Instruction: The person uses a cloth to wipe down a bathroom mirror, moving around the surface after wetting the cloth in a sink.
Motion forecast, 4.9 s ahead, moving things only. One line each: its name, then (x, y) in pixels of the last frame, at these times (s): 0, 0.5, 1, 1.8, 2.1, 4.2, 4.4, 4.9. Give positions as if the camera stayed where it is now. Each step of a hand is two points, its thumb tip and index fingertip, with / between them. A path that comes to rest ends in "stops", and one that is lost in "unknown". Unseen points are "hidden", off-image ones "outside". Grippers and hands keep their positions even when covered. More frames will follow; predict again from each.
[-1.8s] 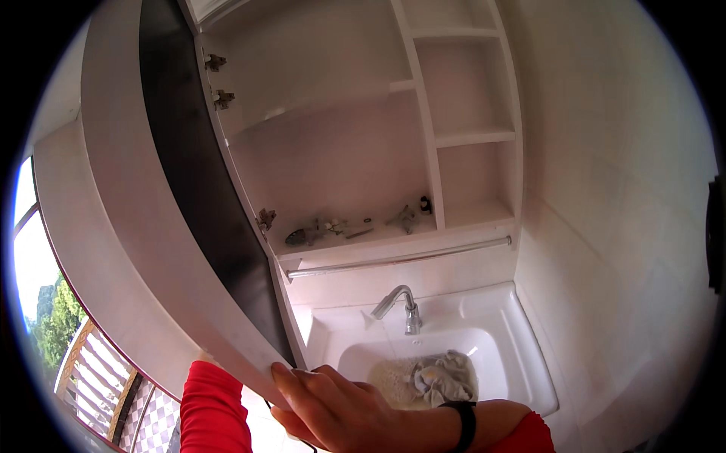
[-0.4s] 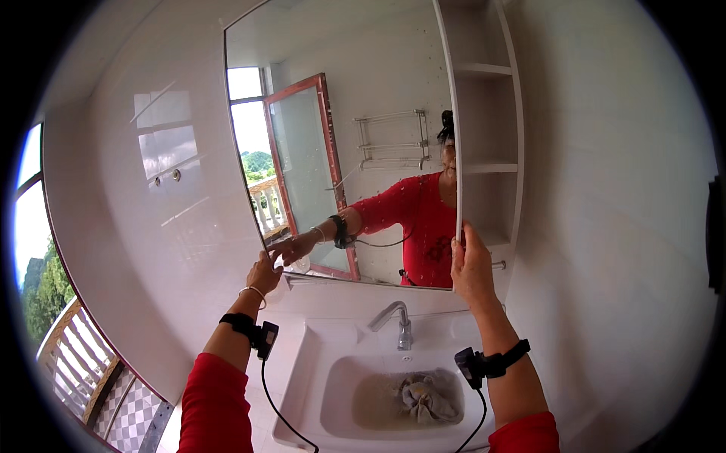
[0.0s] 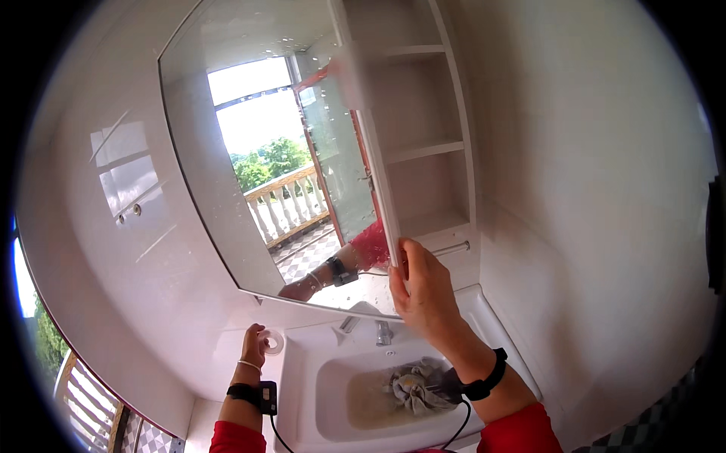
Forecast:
mirrored cabinet door: (284, 170) (200, 167) (180, 186) (303, 155) (290, 150) (283, 126) stops
gray cleaning cloth: (420, 387) (420, 387) (420, 387) (420, 387) (420, 387) (387, 363) (386, 362) (403, 368)
white tape roll: (272, 341) (328, 292) hidden hidden hidden hidden hidden hidden
left hand: (262, 324)/(264, 323) (322, 292)/(315, 277) (336, 256)/(339, 244) (319, 333)/(321, 316) (288, 340)/(291, 326) (387, 364)/(391, 357) (386, 363)/(383, 358) (389, 371)/(386, 362)
right hand: (398, 269)/(403, 248) (332, 357)/(343, 322) (318, 370)/(328, 337) (412, 230)/(415, 217) (406, 213)/(408, 206) (384, 369)/(388, 362) (377, 369)/(380, 363) (405, 365)/(405, 365)

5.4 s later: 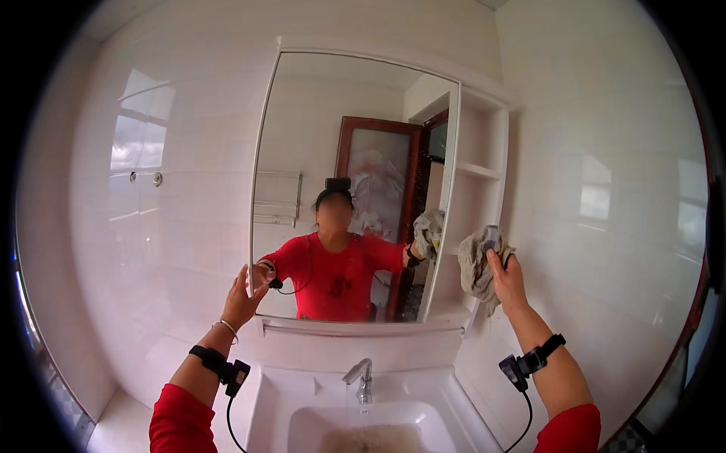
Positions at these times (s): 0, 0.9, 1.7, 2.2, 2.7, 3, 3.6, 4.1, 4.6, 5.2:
gray cleaning cloth: (482, 266) (301, 238) (486, 103) (312, 64) (332, 299) (395, 99) (408, 317) (404, 167) (426, 184) (277, 310)
left hand: (262, 291)/(239, 266) (263, 288)/(259, 267) (259, 292)/(258, 273) (261, 292)/(260, 272) (257, 292)/(255, 271) (256, 294)/(254, 273) (258, 291)/(255, 270) (257, 290)/(254, 269) (260, 289)/(258, 266) (217, 325)/(218, 321)
right hand: (487, 252)/(488, 257) (314, 249)/(288, 255) (486, 102)/(490, 82) (299, 71)/(289, 46) (336, 318)/(315, 319) (373, 122)/(369, 88) (415, 319)/(399, 309) (392, 217)/(387, 184) (423, 194)/(423, 164) (290, 322)/(268, 320)

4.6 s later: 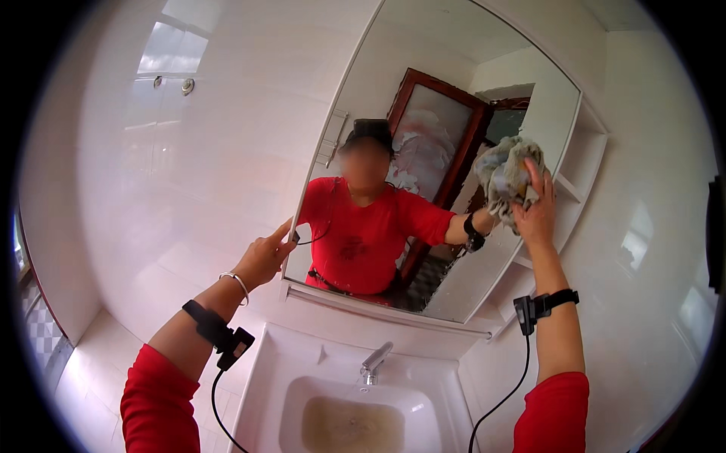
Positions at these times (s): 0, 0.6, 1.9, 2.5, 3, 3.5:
gray cleaning cloth: (514, 178) (314, 283) (490, 232) (383, 235) (461, 312) (308, 313)
left hand: (292, 246)/(295, 216) (227, 280)/(228, 272) (156, 434)/(158, 433) outside outside outside/(172, 448)
right hand: (514, 190)/(529, 159) (320, 293)/(295, 288) (497, 246)/(504, 217) (378, 253)/(361, 226) (463, 323)/(454, 314) (308, 325)/(288, 315)

